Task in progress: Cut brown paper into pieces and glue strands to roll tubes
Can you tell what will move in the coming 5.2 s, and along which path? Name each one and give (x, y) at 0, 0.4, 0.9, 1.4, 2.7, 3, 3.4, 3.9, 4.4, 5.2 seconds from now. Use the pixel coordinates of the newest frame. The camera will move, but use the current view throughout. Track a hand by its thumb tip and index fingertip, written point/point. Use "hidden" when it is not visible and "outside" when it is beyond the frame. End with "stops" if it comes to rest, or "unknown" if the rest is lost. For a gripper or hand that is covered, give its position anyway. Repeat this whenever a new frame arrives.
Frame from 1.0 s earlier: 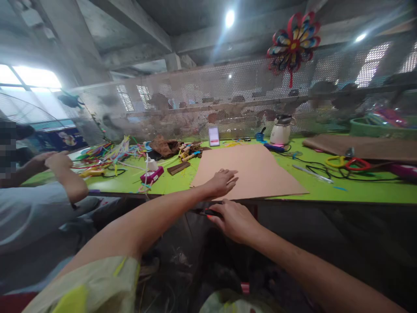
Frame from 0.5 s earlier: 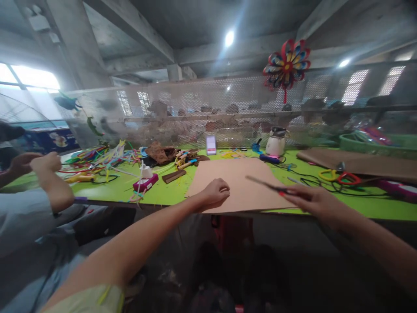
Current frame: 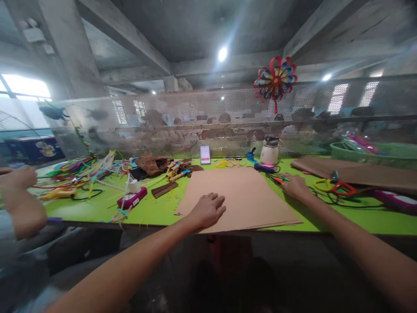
cut sheet of brown paper: (233, 197) (230, 196) (227, 194) (228, 195) (241, 187) (237, 186) (237, 188) (236, 188) (232, 185) (234, 184)
left hand: (226, 208)/(226, 202) (225, 208)/(224, 200) (202, 200)/(199, 191) (209, 203)/(204, 201) (225, 184)/(221, 183) (225, 186)/(221, 187) (226, 188)/(220, 189) (223, 186)/(218, 189) (207, 168)/(205, 171) (205, 165)/(203, 171)
right hand: (283, 181)/(283, 176) (244, 201)/(245, 194) (242, 194)/(243, 190) (250, 188)/(251, 185) (270, 176)/(270, 176) unknown

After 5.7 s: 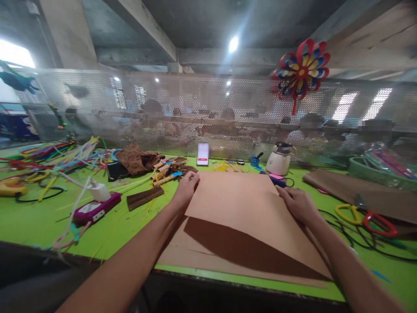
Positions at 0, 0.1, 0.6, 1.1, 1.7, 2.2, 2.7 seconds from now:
cut sheet of brown paper: (237, 205) (236, 206) (238, 205) (237, 205) (241, 199) (248, 196) (260, 197)
left hand: (202, 173)/(198, 182) (201, 172)/(197, 183) (202, 174)/(200, 184) (202, 176)/(197, 185) (200, 173)/(197, 183) (201, 172)/(196, 184) (209, 177)/(217, 184)
right hand: (277, 188)/(282, 202) (277, 189)/(282, 202) (276, 190)/(280, 202) (277, 190)/(282, 203) (282, 187)/(285, 199) (284, 185)/(289, 200) (290, 184)/(289, 195)

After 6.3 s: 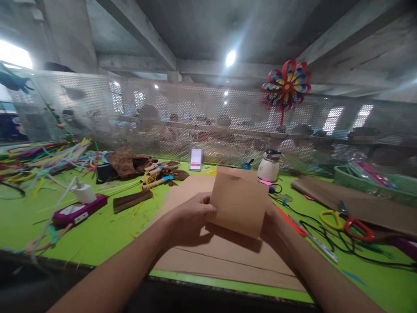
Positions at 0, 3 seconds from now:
cut sheet of brown paper: (238, 203) (225, 196)
left hand: (220, 219)/(226, 206) (214, 192)/(216, 197)

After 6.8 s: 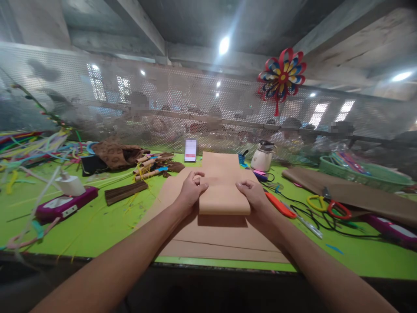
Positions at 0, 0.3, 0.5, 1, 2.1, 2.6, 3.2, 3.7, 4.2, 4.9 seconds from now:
left hand: (212, 186)/(205, 174) (212, 186)/(208, 176) (210, 187)/(211, 184) (214, 187)/(209, 185) (213, 188)/(211, 183) (213, 190)/(213, 184) (216, 188)/(215, 182) (216, 190)/(216, 182) (216, 190)/(216, 184) (216, 191)/(222, 188)

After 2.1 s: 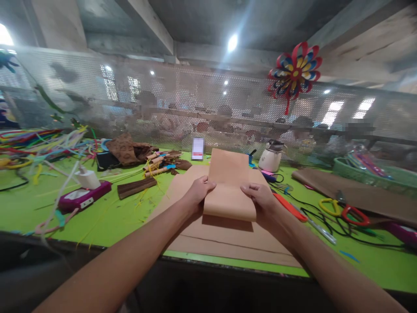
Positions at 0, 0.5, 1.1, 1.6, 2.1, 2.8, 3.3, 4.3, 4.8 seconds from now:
cut sheet of brown paper: (229, 186) (228, 188) (231, 187) (230, 188) (231, 189) (231, 189) (229, 191) (222, 192) (223, 189)
left hand: (220, 186)/(219, 181) (221, 188)/(221, 182) (224, 186)/(223, 180) (224, 188)/(223, 180) (224, 188)/(224, 182) (224, 189)/(230, 186) (221, 191)/(226, 188) (218, 195)/(219, 191) (221, 188)/(220, 185)

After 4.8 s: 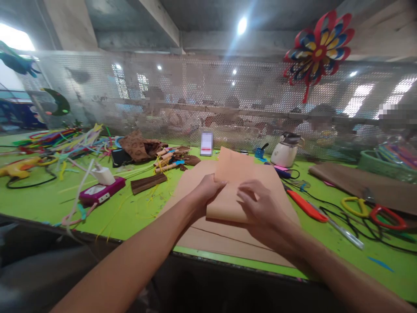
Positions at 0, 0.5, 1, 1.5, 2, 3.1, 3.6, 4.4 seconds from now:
cut sheet of brown paper: (233, 185) (240, 187) (243, 182) (247, 179) (247, 178) (243, 183) (241, 185) (240, 185)
right hand: (241, 193)/(239, 192) (248, 187)/(244, 184) (252, 182)/(250, 178) (255, 180)/(252, 176) (255, 179)/(252, 174) (254, 183)/(248, 176) (251, 185)/(246, 180) (251, 184)/(245, 181)

